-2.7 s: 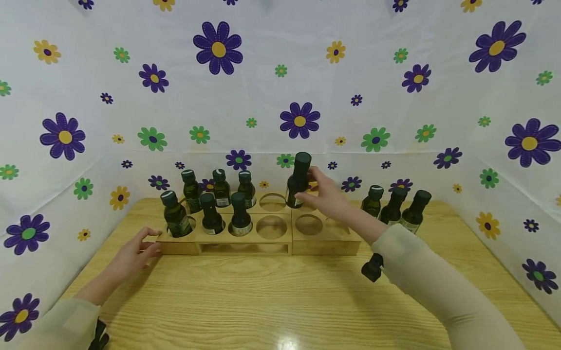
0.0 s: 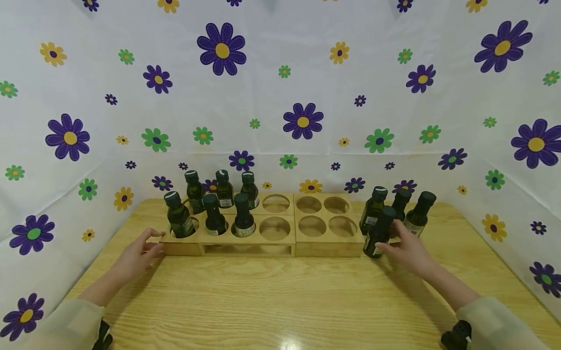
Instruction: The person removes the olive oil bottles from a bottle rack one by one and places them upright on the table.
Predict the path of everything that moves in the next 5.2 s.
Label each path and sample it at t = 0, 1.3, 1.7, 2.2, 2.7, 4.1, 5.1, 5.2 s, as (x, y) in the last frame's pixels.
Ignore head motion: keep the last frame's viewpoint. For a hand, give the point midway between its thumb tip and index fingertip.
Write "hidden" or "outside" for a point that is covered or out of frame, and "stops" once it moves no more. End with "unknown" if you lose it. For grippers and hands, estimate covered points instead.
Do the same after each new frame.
dark green olive oil bottle with dark cap: (243, 217) (243, 217) (243, 217) (243, 217) (243, 217) (248, 211) (293, 208) (301, 209)
right hand: (378, 235) (315, 201) (271, 209) (250, 214) (246, 215) (251, 210) (294, 210) (302, 211)

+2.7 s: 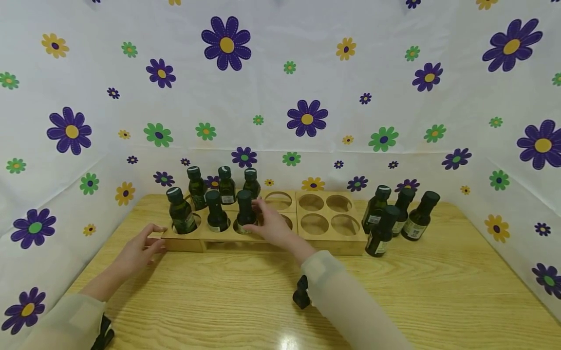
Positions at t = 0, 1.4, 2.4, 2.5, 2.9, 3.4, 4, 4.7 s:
dark green olive oil bottle with dark cap: (245, 214) (251, 208) (298, 206) (306, 207) (342, 218) (387, 239) (417, 244) (411, 235)
right hand: (249, 212) (254, 207) (298, 208) (306, 208) (340, 220) (383, 239) (410, 242) (405, 232)

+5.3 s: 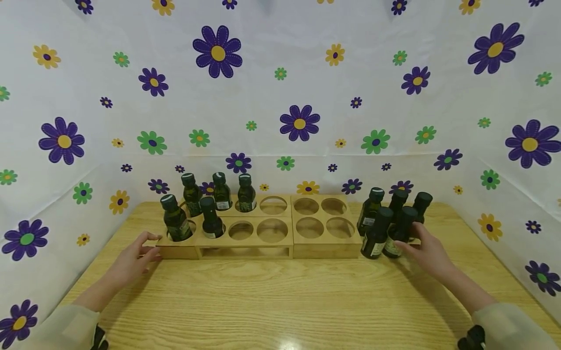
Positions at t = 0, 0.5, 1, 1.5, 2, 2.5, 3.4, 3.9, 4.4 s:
right hand: (397, 231) (421, 213) (359, 210) (302, 205) (271, 200) (259, 194) (251, 193) (252, 193) (253, 182)

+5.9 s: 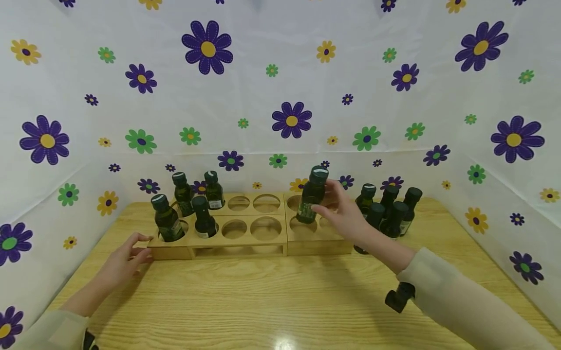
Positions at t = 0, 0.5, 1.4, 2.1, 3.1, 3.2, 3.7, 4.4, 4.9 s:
green olive oil bottle with white-striped cap: (312, 195) (362, 225) (413, 242) (415, 230) stops
right hand: (316, 194) (366, 223) (417, 237) (418, 226) (393, 232) (378, 232) (310, 230) (246, 220) (220, 217)

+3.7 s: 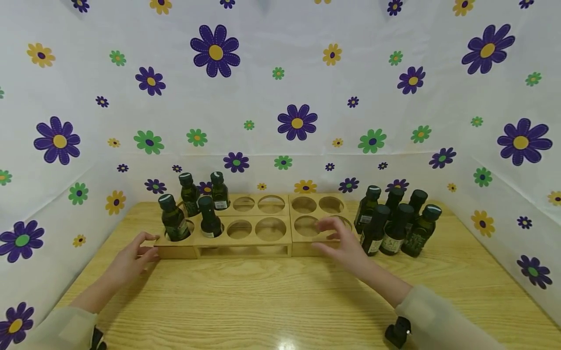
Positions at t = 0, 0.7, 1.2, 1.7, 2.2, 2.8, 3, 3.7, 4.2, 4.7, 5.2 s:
dark olive oil bottle with white label: (209, 218) (209, 218) (209, 218) (209, 216) (209, 216) (211, 215) (212, 213) (237, 203) (279, 214) (332, 225) (377, 228)
right hand: (315, 231) (251, 221) (226, 217) (215, 218) (214, 219) (216, 216) (218, 212) (241, 204) (282, 216) (333, 227) (376, 230)

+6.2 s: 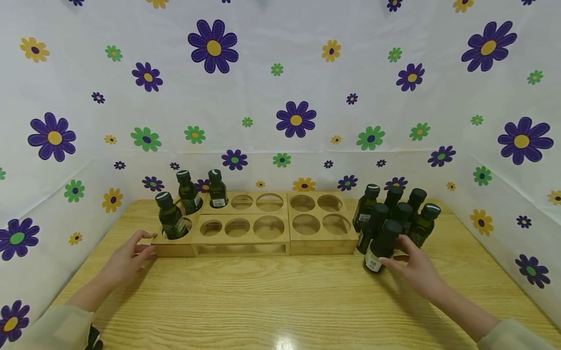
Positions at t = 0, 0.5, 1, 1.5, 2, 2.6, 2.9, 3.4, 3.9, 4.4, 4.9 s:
right hand: (380, 246) (380, 246) (393, 247) (349, 247) (290, 229) (247, 197) (235, 191) (232, 187) (225, 188) stops

